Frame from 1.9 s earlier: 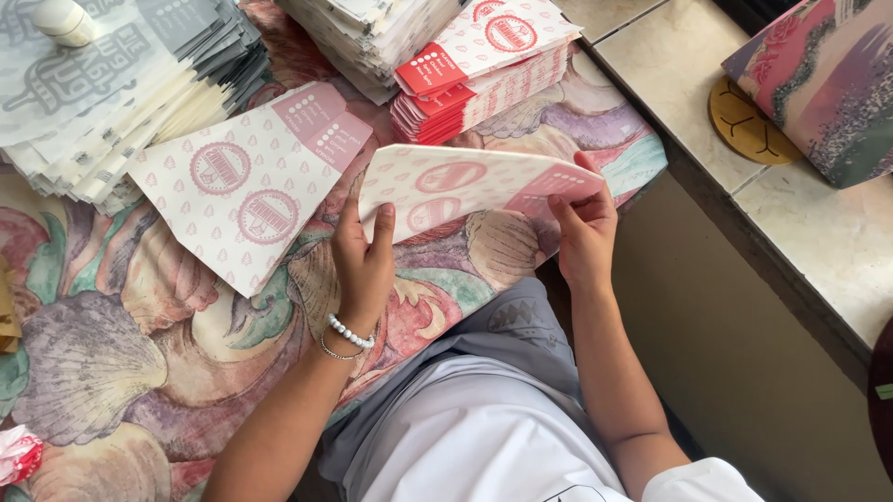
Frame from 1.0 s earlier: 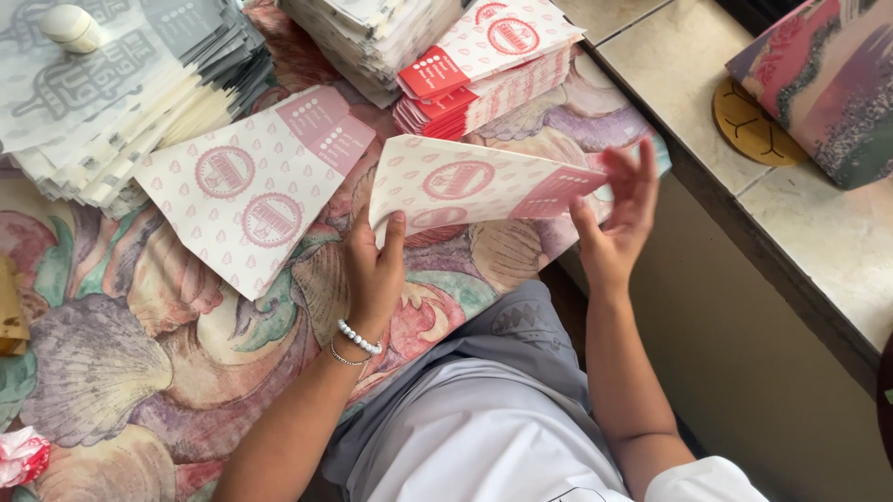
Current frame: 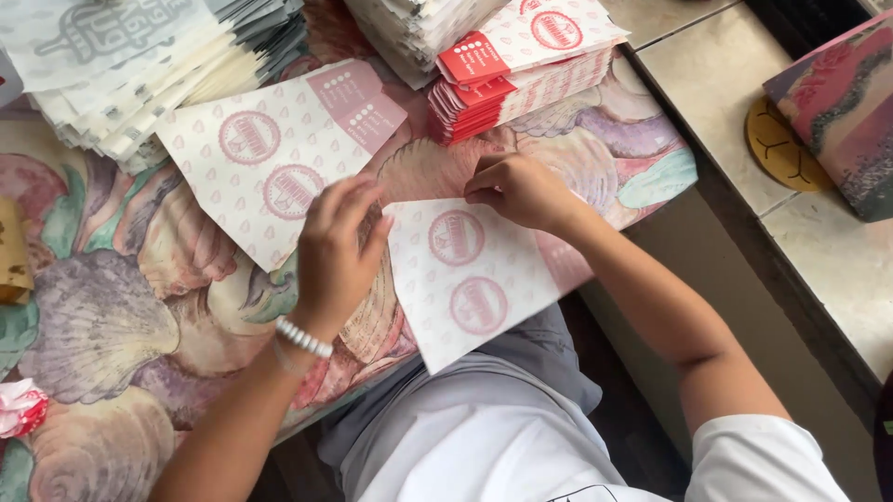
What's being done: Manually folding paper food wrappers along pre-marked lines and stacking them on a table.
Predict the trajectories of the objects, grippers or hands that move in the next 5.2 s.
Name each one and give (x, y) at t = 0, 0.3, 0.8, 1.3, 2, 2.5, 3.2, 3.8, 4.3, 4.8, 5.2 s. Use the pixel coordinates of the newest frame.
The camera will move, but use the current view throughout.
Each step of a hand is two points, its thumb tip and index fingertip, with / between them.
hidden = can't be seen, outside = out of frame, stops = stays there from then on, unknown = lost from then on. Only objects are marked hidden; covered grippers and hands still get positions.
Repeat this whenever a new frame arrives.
left hand: (390, 213)/(383, 189) (408, 202)/(414, 191) (399, 199)/(403, 201) (404, 199)/(413, 202) (386, 206)/(393, 204) (417, 230)/(434, 199) (418, 237)/(450, 204) (435, 235)/(453, 207) (453, 231)/(480, 200) (474, 214)/(498, 192) (484, 216)/(495, 199)
right hand: (470, 197)/(465, 192) (464, 196)/(460, 192) (480, 194)/(476, 199) (474, 199)/(460, 202) (479, 202)/(445, 205) (533, 187)/(515, 194) (538, 205)/(503, 200) (547, 203)/(526, 204) (548, 211)/(541, 208) (552, 193)/(551, 195) (557, 197)/(562, 204)

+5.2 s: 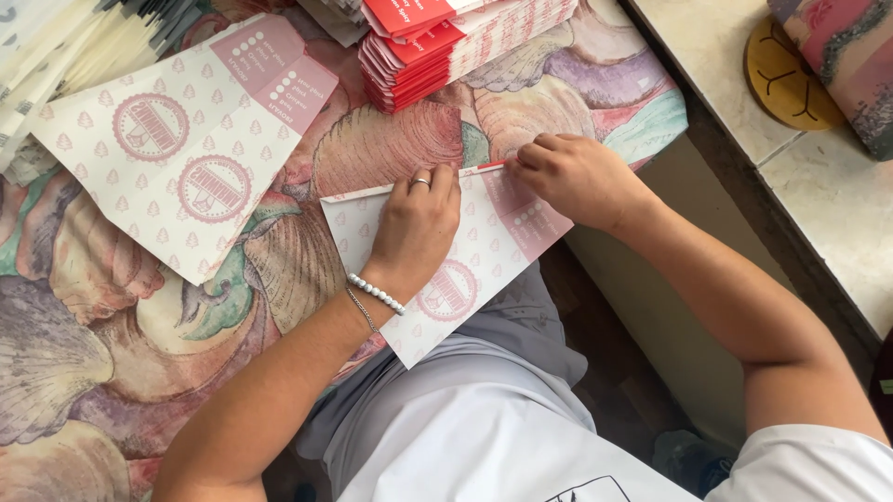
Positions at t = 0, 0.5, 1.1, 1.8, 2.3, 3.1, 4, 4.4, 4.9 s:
red and white paper wrapper: (452, 248) (453, 248) (447, 246) (442, 246) (445, 249) (447, 244) (477, 212) (451, 165) (485, 201)
left hand: (441, 195)/(451, 174) (441, 205)/(468, 169) (417, 208)/(433, 180) (422, 238)/(397, 184) (427, 234)/(411, 183) (423, 236)/(416, 179) (462, 182)/(455, 162) (381, 170)/(392, 162) (252, 247)/(280, 151)
right hand: (522, 168)/(528, 175) (525, 176)/(517, 172) (499, 198)/(482, 169) (499, 198)/(464, 165) (499, 200)/(487, 169) (502, 201)/(467, 165) (623, 149)/(646, 78) (491, 207)/(531, 98) (498, 165)/(515, 148)

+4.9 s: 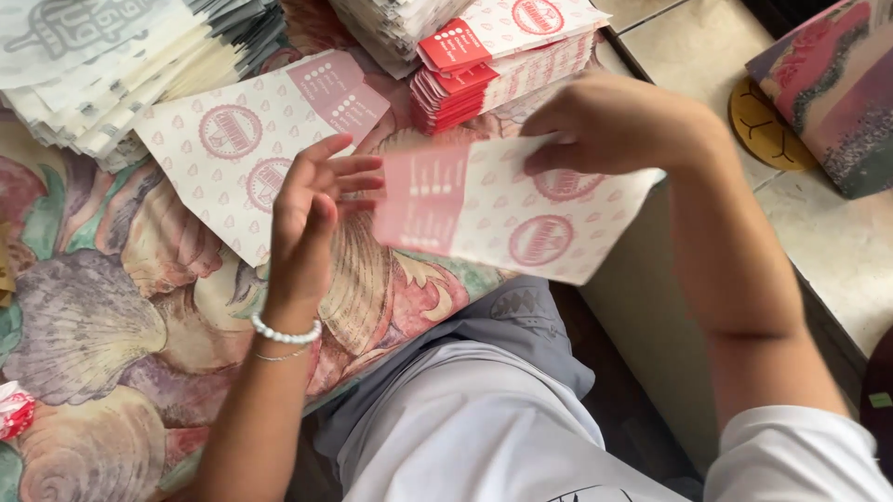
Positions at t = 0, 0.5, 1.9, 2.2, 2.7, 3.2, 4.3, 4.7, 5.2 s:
red and white paper wrapper: (519, 202) (487, 190) (497, 209) (495, 209) stops
left hand: (351, 208)/(361, 149) (394, 207)/(389, 193) (407, 268)/(414, 261) (406, 267)/(413, 262) (406, 267)/(409, 265) (404, 266)/(407, 264) (398, 268)/(420, 246) (398, 262)/(418, 245) (415, 269)/(429, 259)
right hand: (532, 172)/(545, 160) (468, 166)/(465, 156) (448, 282)/(438, 273) (439, 262)/(439, 258) (438, 258)/(442, 259) (448, 255)/(445, 257) (447, 256)/(444, 257) (451, 256)/(447, 256) (468, 251)/(465, 251)

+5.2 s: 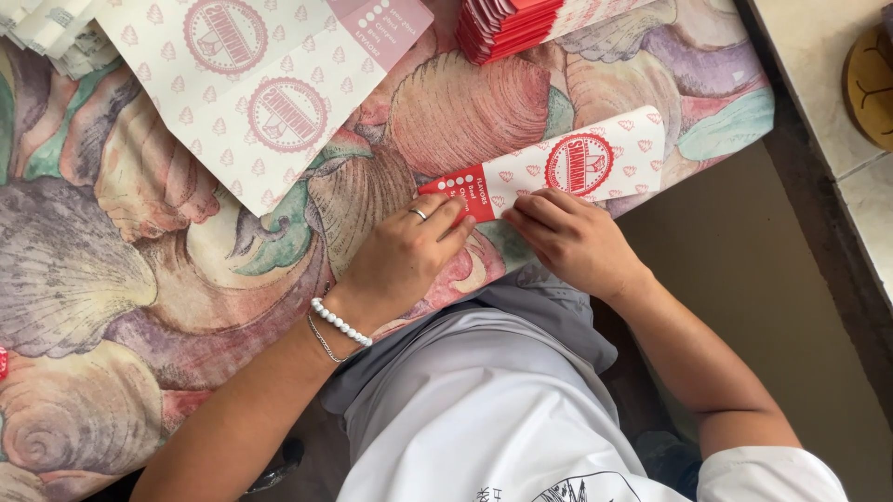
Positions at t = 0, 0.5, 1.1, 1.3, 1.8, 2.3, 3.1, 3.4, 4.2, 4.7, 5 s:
red and white paper wrapper: (553, 172) (554, 171) (551, 170) (550, 172) (550, 173) (559, 167) (550, 173) (542, 172) (546, 174) (532, 175) (542, 176)
left hand: (452, 233)/(469, 222) (451, 229)/(469, 225) (444, 226)/(469, 226) (446, 224)/(464, 230) (447, 229)/(464, 228) (458, 231)/(471, 224) (464, 238)/(507, 218) (458, 240)/(495, 225) (459, 240)/(494, 214) (467, 246)/(504, 219) (467, 258)/(507, 214)
right hand: (521, 220)/(515, 218) (534, 215)/(534, 214) (561, 213)/(560, 208) (586, 211)/(582, 207) (587, 208)/(583, 203) (492, 181)/(497, 185) (556, 216)/(557, 222) (626, 207)/(617, 203) (612, 203)/(605, 193) (561, 161)/(535, 153) (636, 147)/(624, 127)

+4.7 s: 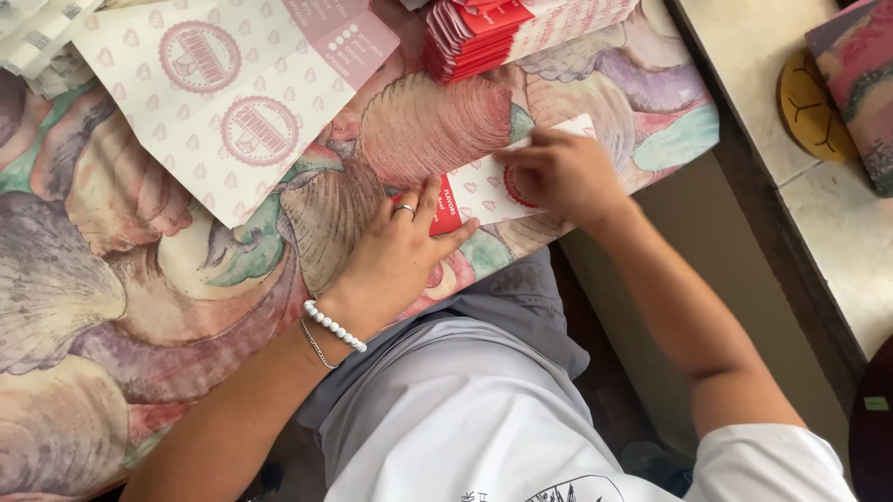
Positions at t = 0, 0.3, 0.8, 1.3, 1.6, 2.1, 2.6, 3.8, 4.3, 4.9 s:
red and white paper wrapper: (500, 184) (510, 185) (511, 185) (507, 183) (510, 185) outside outside stops
left hand: (437, 251)/(471, 224) (437, 264)/(474, 220) (423, 234)/(434, 235) (426, 242)/(432, 229) (444, 188)/(435, 168) outside (295, 94)/(263, 70) (205, 169)/(198, 167) (198, 163)/(182, 156) (214, 182)/(208, 177)
right hand: (526, 170)/(501, 163) (592, 155)/(580, 137) (551, 224)/(558, 219) (481, 173)/(481, 166) (570, 133)/(566, 119) (715, 133)/(696, 132) (344, 151)/(312, 90) (257, 131)/(250, 126) (248, 167)/(251, 154) (246, 138)/(220, 109)

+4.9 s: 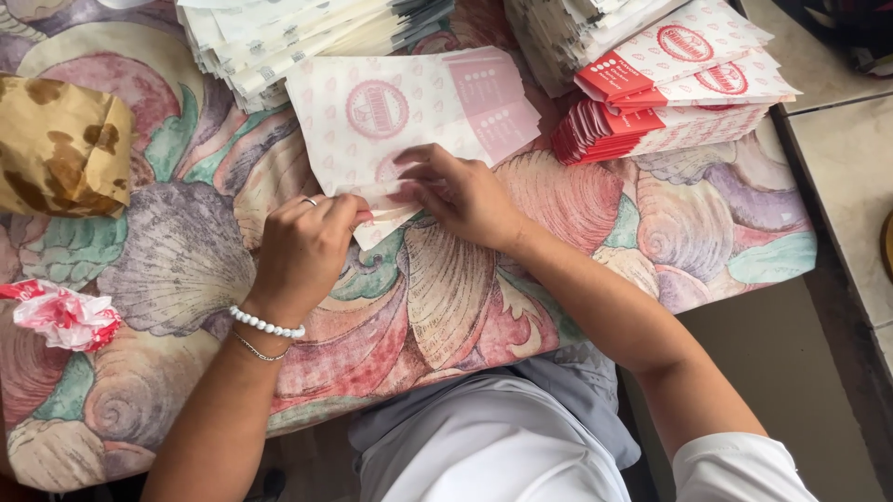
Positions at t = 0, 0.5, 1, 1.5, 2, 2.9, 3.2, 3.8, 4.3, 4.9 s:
red and white paper wrapper: (407, 135) (403, 136) outside (556, 268) (595, 226) (594, 223) (593, 217) (589, 222) (612, 234) (613, 226)
left hand: (368, 215)/(362, 209) (380, 214)/(352, 159) (391, 221)/(384, 190) (503, 238)/(498, 206) (552, 216)/(539, 180) (544, 227)/(535, 195) (536, 225)/(530, 191) (528, 230)/(519, 206) (533, 232)/(531, 212) (529, 236)/(531, 220)
right hand: (409, 187)/(399, 161) (400, 189)/(389, 145) outside/(603, 31) (539, 361)/(540, 336) (698, 270)/(785, 244) (676, 268)/(758, 239) (676, 267)/(755, 235) (664, 270)/(722, 228) (696, 235)/(742, 213) (705, 199)/(708, 206)

